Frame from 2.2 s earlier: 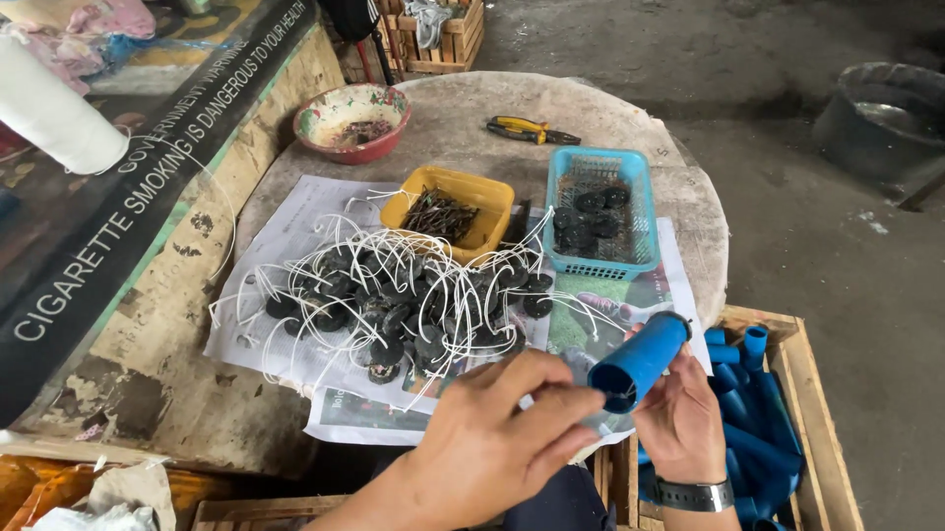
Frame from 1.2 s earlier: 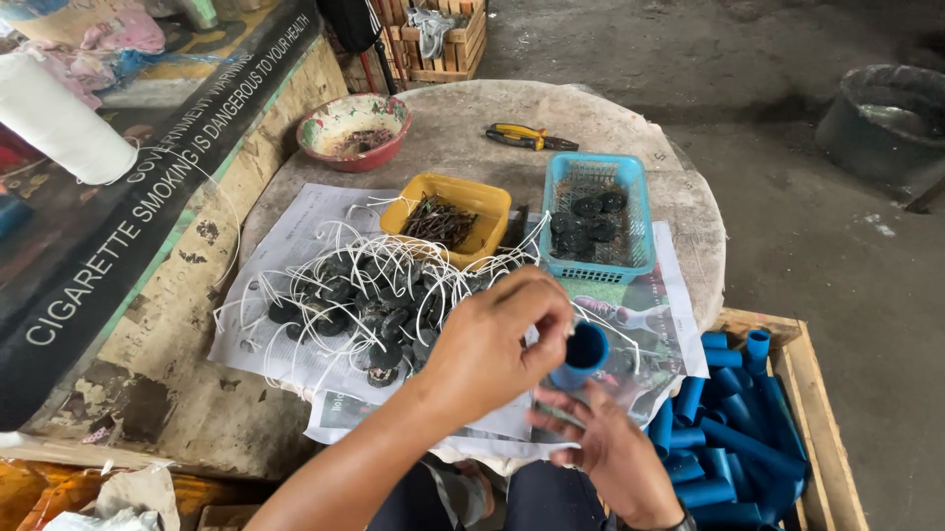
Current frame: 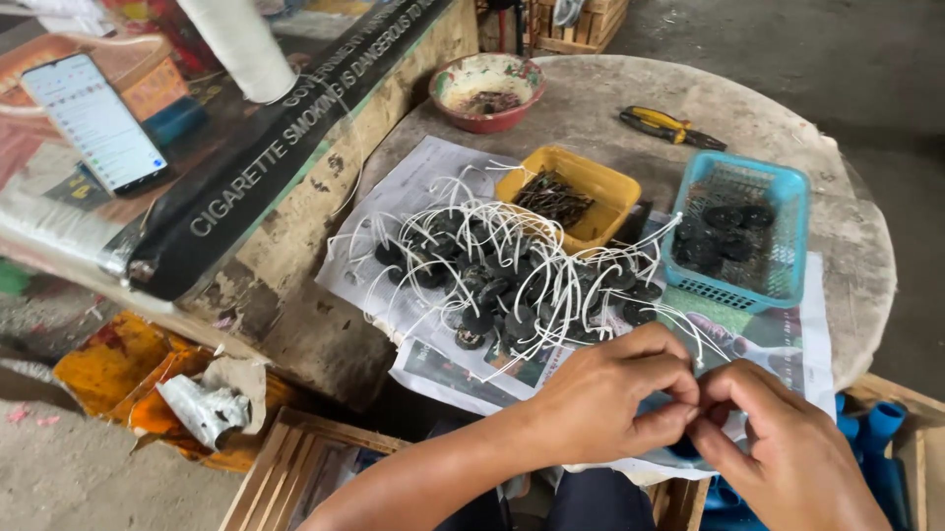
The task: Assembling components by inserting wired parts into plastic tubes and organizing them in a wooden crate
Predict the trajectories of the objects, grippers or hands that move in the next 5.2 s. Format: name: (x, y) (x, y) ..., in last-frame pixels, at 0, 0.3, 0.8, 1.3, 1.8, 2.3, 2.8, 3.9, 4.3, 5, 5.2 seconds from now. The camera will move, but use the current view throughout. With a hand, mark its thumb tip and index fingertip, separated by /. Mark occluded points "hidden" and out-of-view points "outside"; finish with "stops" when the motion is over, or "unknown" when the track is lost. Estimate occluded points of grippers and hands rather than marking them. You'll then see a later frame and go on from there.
blue plastic tube with black stringed cap: (672, 425) (666, 414) (685, 406) (686, 411) (682, 398) (677, 406) (697, 400) (684, 398) (682, 401) (671, 401) (664, 399)
rusty nail: hidden hidden hidden (589, 174) hidden hidden hidden hidden hidden (667, 385) (664, 382)
left hand: (685, 405)/(686, 397) (637, 251)/(633, 242) (590, 203)/(571, 194) (573, 192)/(569, 193) (661, 307)/(654, 313) (646, 384)/(651, 393) (653, 389)/(656, 397) (649, 373)/(655, 379) (665, 377)/(643, 372) (645, 371)/(638, 405) (639, 366)/(635, 401)
right hand: (703, 431)/(706, 409) (698, 404)/(705, 407) (703, 418)/(713, 442) (717, 421)/(715, 429) (712, 376)/(715, 378) (721, 380)/(724, 381) (716, 376)/(724, 382) (704, 380)/(699, 378) (702, 375)/(708, 395) (706, 391)/(698, 395) (674, 408)/(692, 391)

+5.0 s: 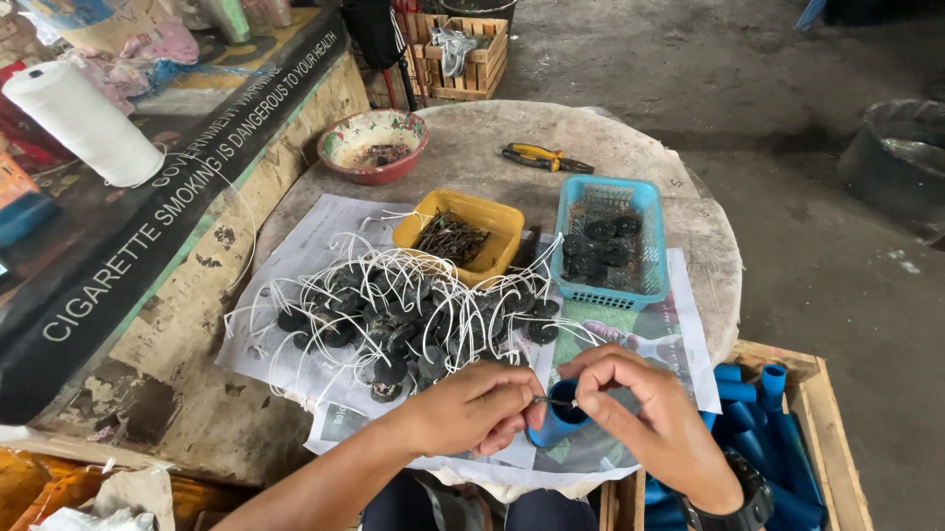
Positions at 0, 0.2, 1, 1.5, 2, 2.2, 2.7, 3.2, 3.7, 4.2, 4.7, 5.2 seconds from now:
blue plastic tube with black stringed cap: (555, 414) (554, 413) (548, 422) (558, 432) (560, 439) (559, 442) (552, 447) (534, 449) (529, 439) (550, 435) stops
rusty nail: (552, 400) (551, 397) (524, 416) (537, 427) (561, 447) (558, 450) (572, 469) (558, 477) (562, 465) (567, 453) (568, 465) (565, 472)
left hand: (532, 390)/(531, 425) (527, 387)/(530, 421) (504, 418)/(515, 448) (517, 446)/(502, 458) (543, 467)/(529, 475) (538, 466)/(518, 483) (555, 474)/(516, 519) (543, 481)/(498, 512) (541, 475)/(496, 502) (540, 462)/(508, 494) (530, 477)/(517, 493) (540, 477)/(519, 496)
right hand: (579, 399)/(578, 403) (562, 419)/(577, 400) (543, 445)/(554, 401) (553, 451)/(569, 411) (555, 457)/(578, 418) (578, 472)/(591, 424) (587, 459)/(590, 453) (568, 473)/(564, 468) (550, 478)/(552, 471) (545, 480)/(551, 423) (546, 498)/(554, 436) (548, 501)/(554, 443)

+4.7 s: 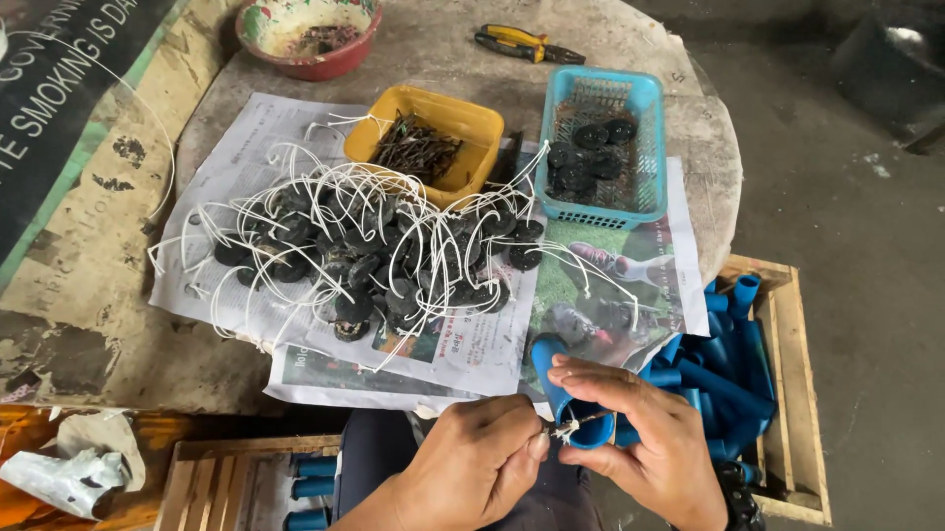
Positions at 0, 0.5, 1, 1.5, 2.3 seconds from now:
blue plastic tube with black stringed cap: (569, 392) (564, 391) (567, 391) (586, 369) (586, 386)
left hand: (538, 439)/(521, 452) (552, 442)/(524, 455) (552, 437)/(523, 452) (525, 428)/(508, 347) (524, 419)/(513, 344)
right hand: (554, 456)/(563, 388) (558, 462)/(563, 397) (555, 456)/(567, 389) (681, 343)/(634, 327) (539, 404)/(525, 342)

